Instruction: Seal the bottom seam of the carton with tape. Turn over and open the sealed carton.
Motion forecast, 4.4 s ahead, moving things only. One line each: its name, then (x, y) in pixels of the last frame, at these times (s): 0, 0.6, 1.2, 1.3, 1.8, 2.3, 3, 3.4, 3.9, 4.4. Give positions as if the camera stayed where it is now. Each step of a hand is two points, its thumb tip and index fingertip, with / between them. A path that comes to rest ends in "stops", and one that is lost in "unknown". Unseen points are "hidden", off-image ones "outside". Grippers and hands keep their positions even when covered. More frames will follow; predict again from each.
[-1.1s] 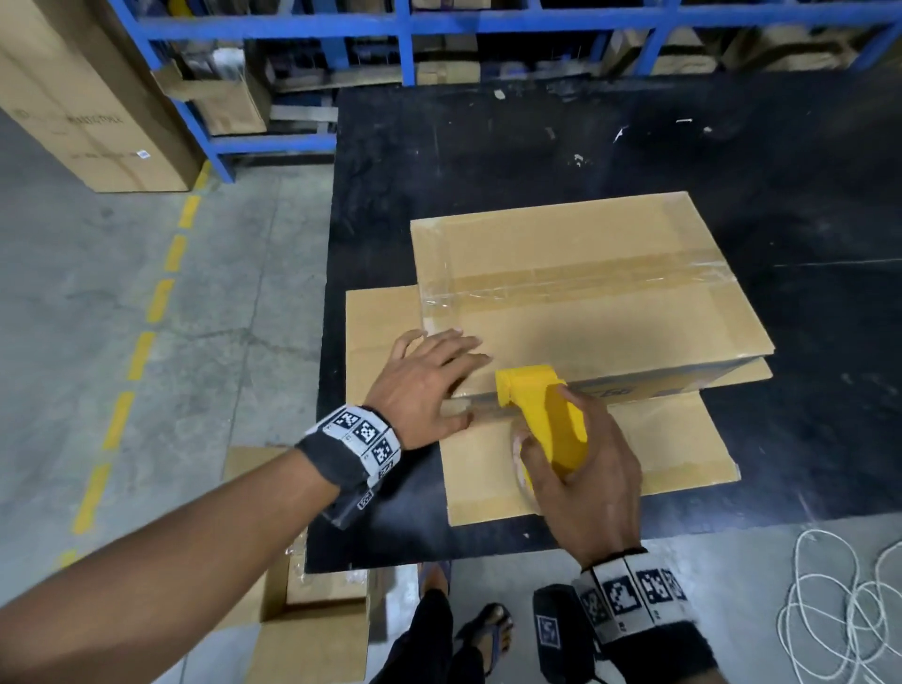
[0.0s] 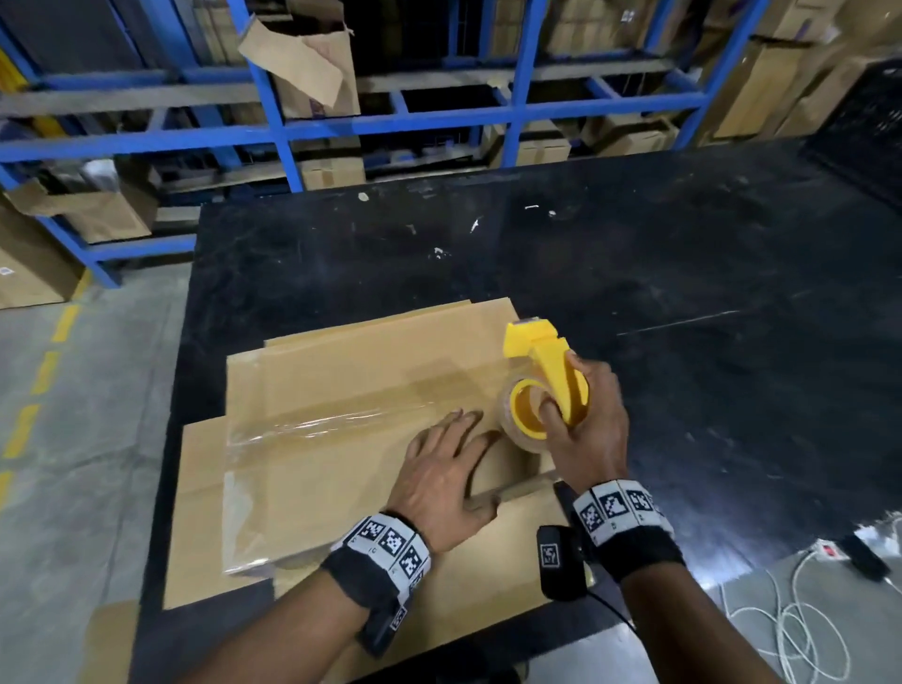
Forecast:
brown cardboard carton: (374, 444) (374, 444) (374, 444) (374, 444) (404, 434) (405, 418) (344, 201) (372, 326) (372, 310) (380, 345)
yellow tape dispenser: (540, 384) (662, 461) hidden hidden hidden (659, 450) stops
left hand: (497, 500)/(496, 428) (543, 485)/(525, 414) (403, 416)/(353, 370) (332, 423)/(277, 384) (297, 409)/(248, 366) (321, 373)/(267, 345) (220, 249)/(153, 204) (269, 360)/(212, 314) (268, 335)/(200, 274) (290, 446)/(181, 363)
right hand: (544, 401)/(570, 365) (671, 473)/(676, 458) (564, 363)/(581, 330) (521, 367)/(543, 322) (468, 379)/(498, 315) (454, 340)/(479, 298) (466, 232)/(525, 168) (473, 328)/(506, 266) (458, 298)/(503, 231) (491, 393)/(527, 291)

